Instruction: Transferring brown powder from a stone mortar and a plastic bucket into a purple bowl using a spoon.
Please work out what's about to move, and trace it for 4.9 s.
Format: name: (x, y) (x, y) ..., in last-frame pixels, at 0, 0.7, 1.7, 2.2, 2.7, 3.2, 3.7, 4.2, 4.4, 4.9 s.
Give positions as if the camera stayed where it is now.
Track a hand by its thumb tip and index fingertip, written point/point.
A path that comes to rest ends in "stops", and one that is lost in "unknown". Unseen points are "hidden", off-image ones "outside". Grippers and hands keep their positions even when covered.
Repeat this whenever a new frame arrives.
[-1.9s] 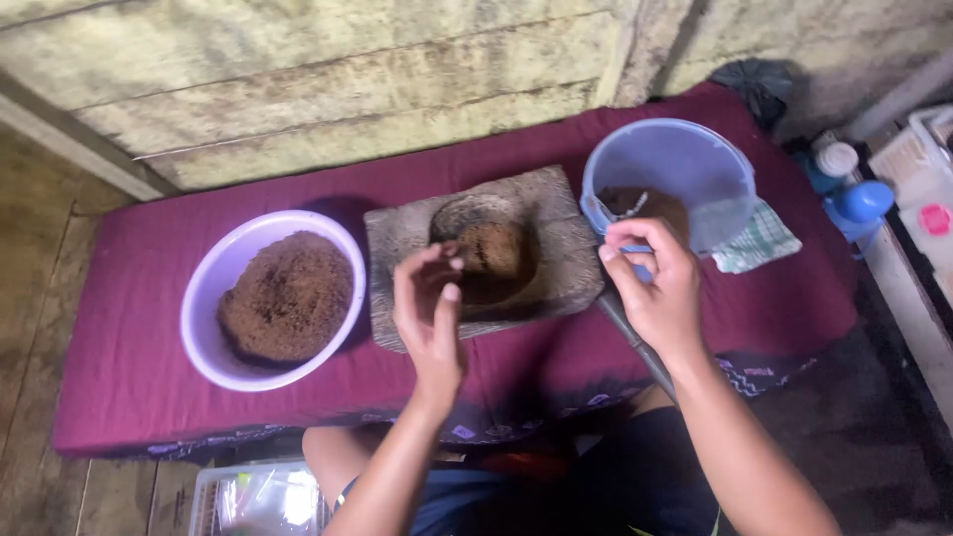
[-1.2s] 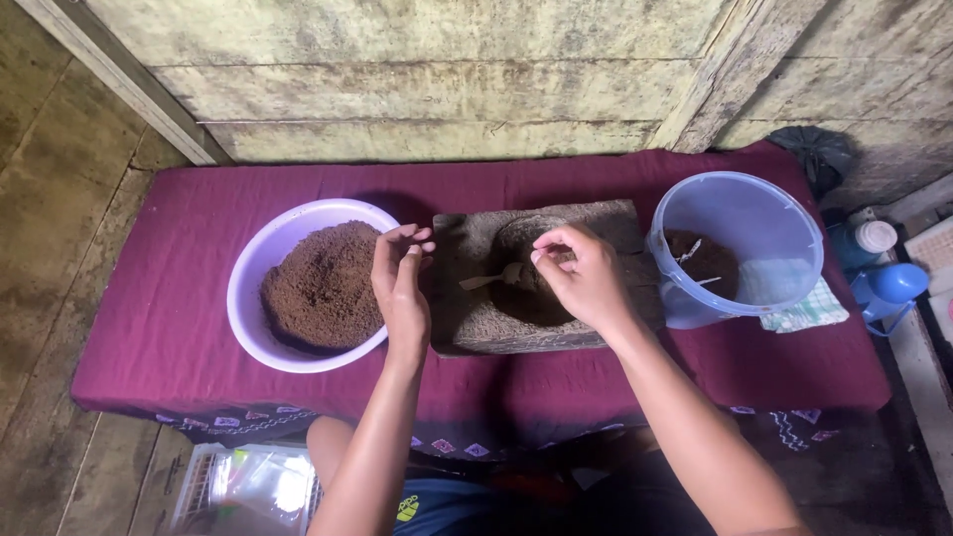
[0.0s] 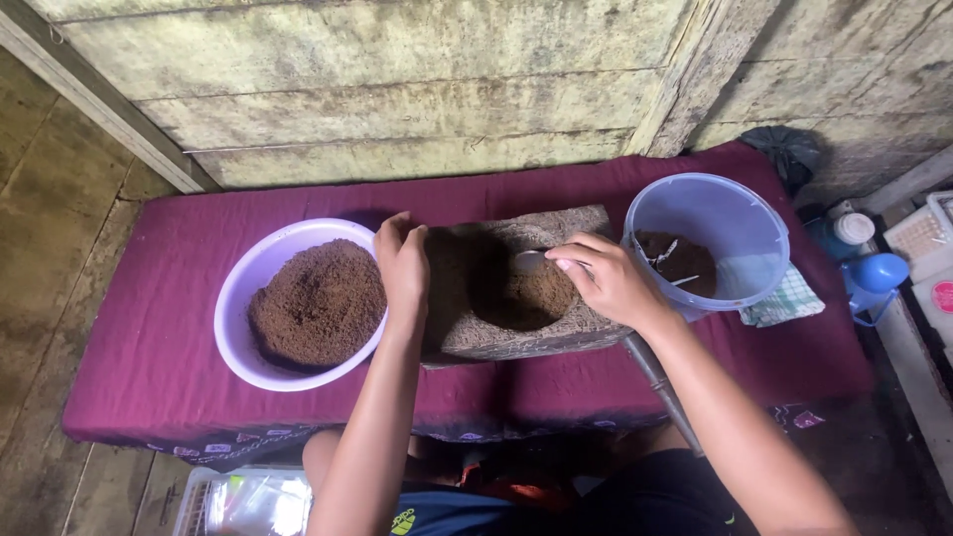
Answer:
metal spoon: (548, 261) (567, 287) (540, 272) (560, 272) (559, 272) (559, 292) (545, 270) (531, 322) (549, 317) (563, 315)
rectangular stone mortar: (521, 286) (528, 303) stops
left hand: (422, 229)/(409, 217) (424, 247)/(430, 245) (424, 249)/(430, 249) (425, 248)/(429, 249) (427, 248)/(430, 248) (424, 248)/(429, 249) (417, 248)/(430, 248) stops
right hand: (563, 261)/(548, 260) (573, 287)/(562, 289) (554, 286)/(533, 286) (567, 276)/(555, 278) (569, 279)/(554, 281) (569, 291)/(556, 297) (555, 271)/(536, 272) (543, 318)/(530, 318) (564, 312)/(548, 315) (573, 308)/(564, 317)

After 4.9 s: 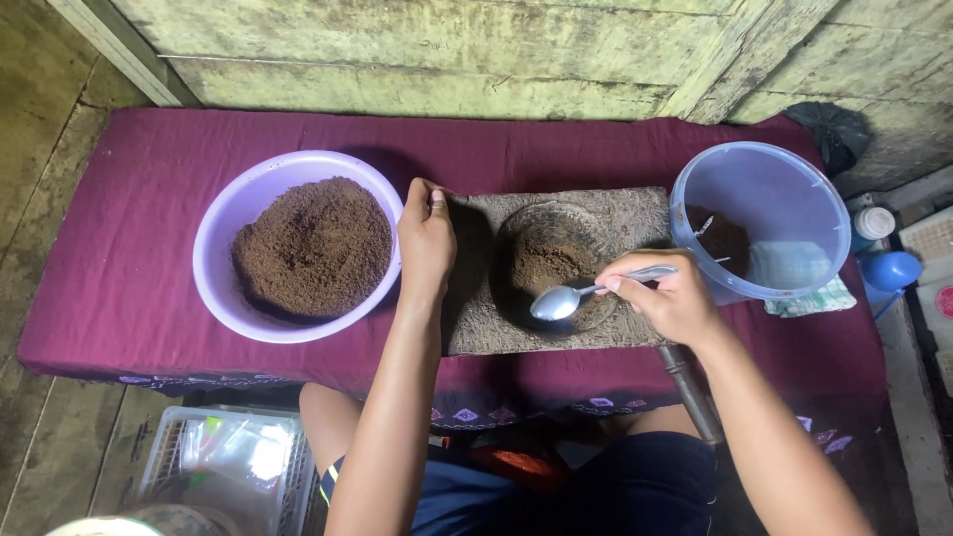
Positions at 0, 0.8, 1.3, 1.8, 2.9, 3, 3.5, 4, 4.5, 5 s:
metal spoon: (596, 287) (605, 288) (614, 270) (618, 261) (595, 272) (604, 264) (605, 266) (602, 268) (607, 273) (593, 269)
right hand: (609, 280)/(599, 289) (610, 269)/(611, 291) (623, 267)/(619, 281) (629, 265)/(620, 279) (607, 265)/(605, 274) (614, 258)/(618, 268) (607, 260)/(607, 268) (606, 254)/(608, 264) (606, 259)/(616, 269) (597, 260)/(592, 271)

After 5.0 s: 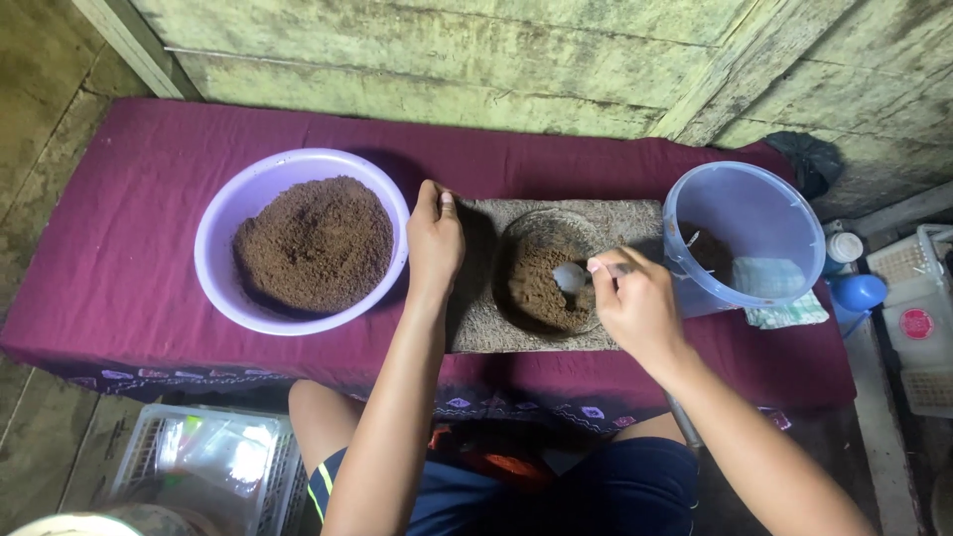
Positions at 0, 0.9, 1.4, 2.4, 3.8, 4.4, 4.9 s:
metal spoon: (591, 272) (586, 268) (580, 268) (600, 227) (632, 203) (507, 166) (360, 179)
rectangular stone mortar: (555, 275) (554, 272) (554, 266) (550, 255) stops
left hand: (442, 198)/(454, 202) (442, 196)/(454, 200) (443, 192)/(454, 195) (446, 164)/(455, 169) (485, 192)/(537, 170) (364, 183)/(415, 149) (178, 268)/(216, 219)
right hand: (596, 264)/(590, 274) (590, 265)/(578, 264) (593, 257)/(588, 259) (651, 207)/(625, 219) (690, 174)/(663, 191) (556, 125)/(535, 148) (387, 139)/(378, 159)

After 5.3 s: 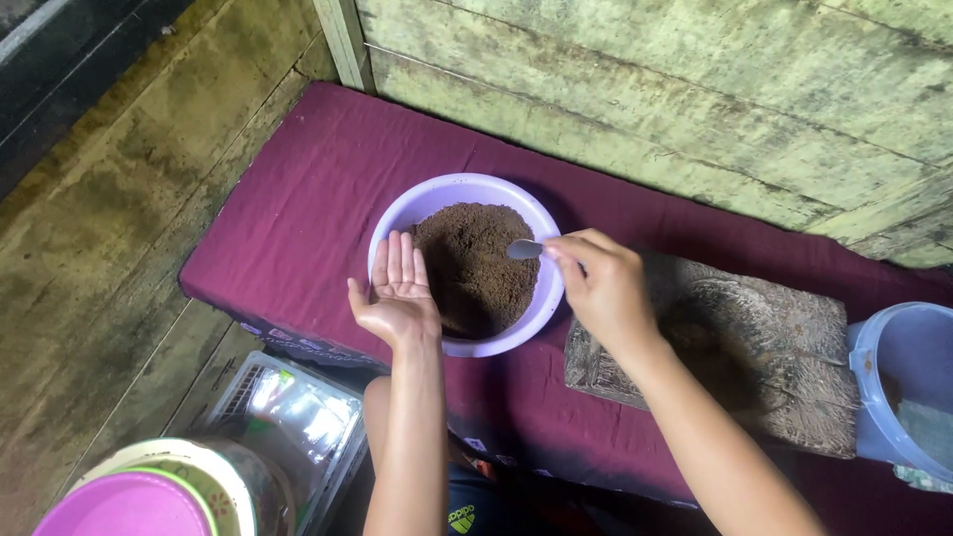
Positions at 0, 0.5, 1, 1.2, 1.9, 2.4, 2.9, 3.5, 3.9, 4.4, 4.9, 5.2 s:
metal spoon: (546, 249) (748, 298) (804, 356) (815, 361) (834, 381) (801, 357) (776, 396) (798, 397) (769, 384) (804, 402) (775, 387) (749, 398)
rectangular stone mortar: (712, 354) (712, 354) (710, 343) (719, 342) (711, 351) (696, 346) (708, 370) (713, 375) (716, 377) (726, 381) stops
left hand: (349, 280)/(382, 241) (493, 228)/(536, 205) (645, 247)/(632, 229) (639, 259)/(645, 235) (635, 268)/(642, 247) (637, 236)/(631, 249) (649, 265)/(646, 281) (655, 272)/(651, 286) (657, 268)/(650, 285) (666, 258)/(664, 280) stops
right hand: (553, 250)/(539, 249) (804, 283)/(777, 288) (826, 347)/(811, 359) (849, 363)/(814, 370) (907, 381)/(846, 385) (823, 370)/(810, 365) (790, 399)/(772, 395) (819, 410)/(795, 399) (772, 398)/(756, 390) (821, 421)/(791, 408) (794, 388)/(780, 390) (765, 408)/(743, 398)

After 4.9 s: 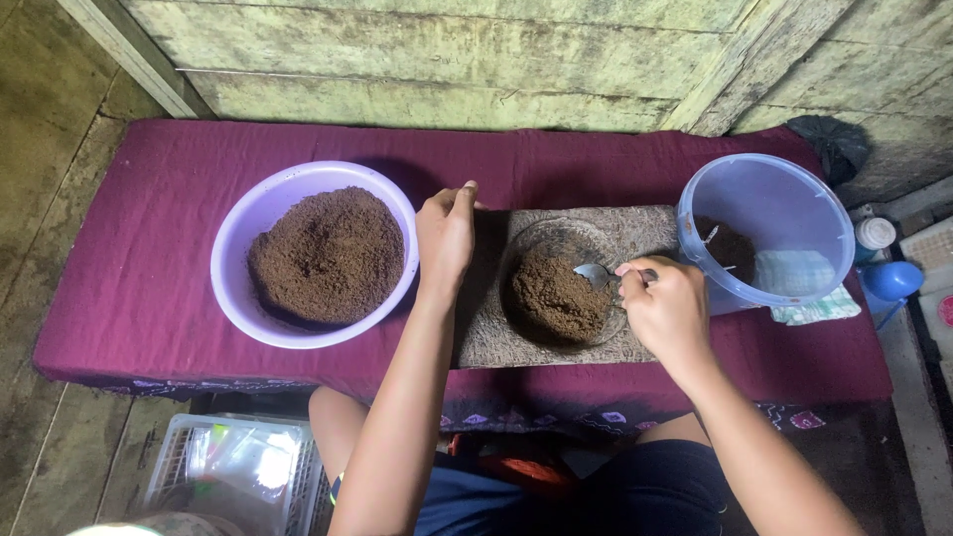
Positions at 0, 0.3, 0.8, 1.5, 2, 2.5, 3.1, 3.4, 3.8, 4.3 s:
metal spoon: (615, 275) (586, 292) (595, 258) (591, 258) (598, 273) (556, 262) (592, 259) (577, 253) (585, 250) (547, 282)
right hand: (629, 271)/(620, 278) (601, 297)/(581, 294) (607, 269)/(588, 262) (603, 273)/(590, 276) (610, 280)/(598, 289) (566, 283)/(551, 290) (606, 268)/(585, 265) (592, 263)/(574, 264) (592, 257)/(578, 254) (559, 301)/(545, 304)

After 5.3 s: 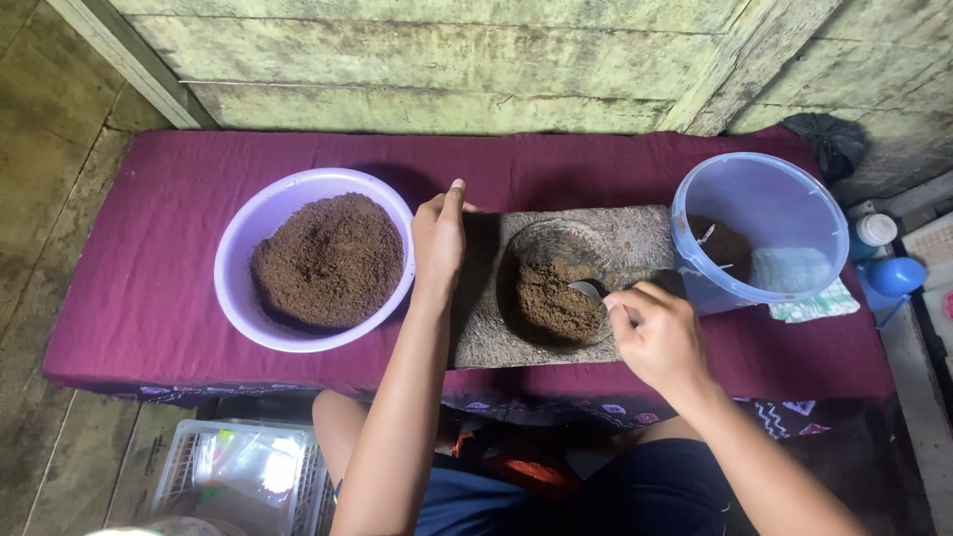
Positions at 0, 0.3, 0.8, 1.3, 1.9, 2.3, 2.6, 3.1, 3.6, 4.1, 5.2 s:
metal spoon: (605, 298) (605, 299) (620, 286) (606, 293) (632, 254) (644, 240) (698, 231) (721, 224) (645, 204) (440, 189) (377, 217)
left hand: (461, 185)/(479, 212) (457, 184)/(480, 212) (460, 184)/(479, 211) (461, 188)/(480, 213) (466, 166)/(471, 188) (442, 151)/(454, 150) (478, 195)/(512, 173) (560, 209)/(616, 187) (507, 199)/(559, 173) (316, 216)/(362, 169) (253, 252)/(286, 217)
right hand: (614, 305)/(604, 311) (608, 297)/(597, 301) (632, 282)/(620, 281) (622, 287)/(611, 288) (658, 243)/(645, 240) (673, 229)/(662, 225) (732, 218)/(722, 218) (757, 209)/(744, 210) (676, 185)/(663, 191) (462, 164)/(451, 169) (401, 209)/(383, 209)

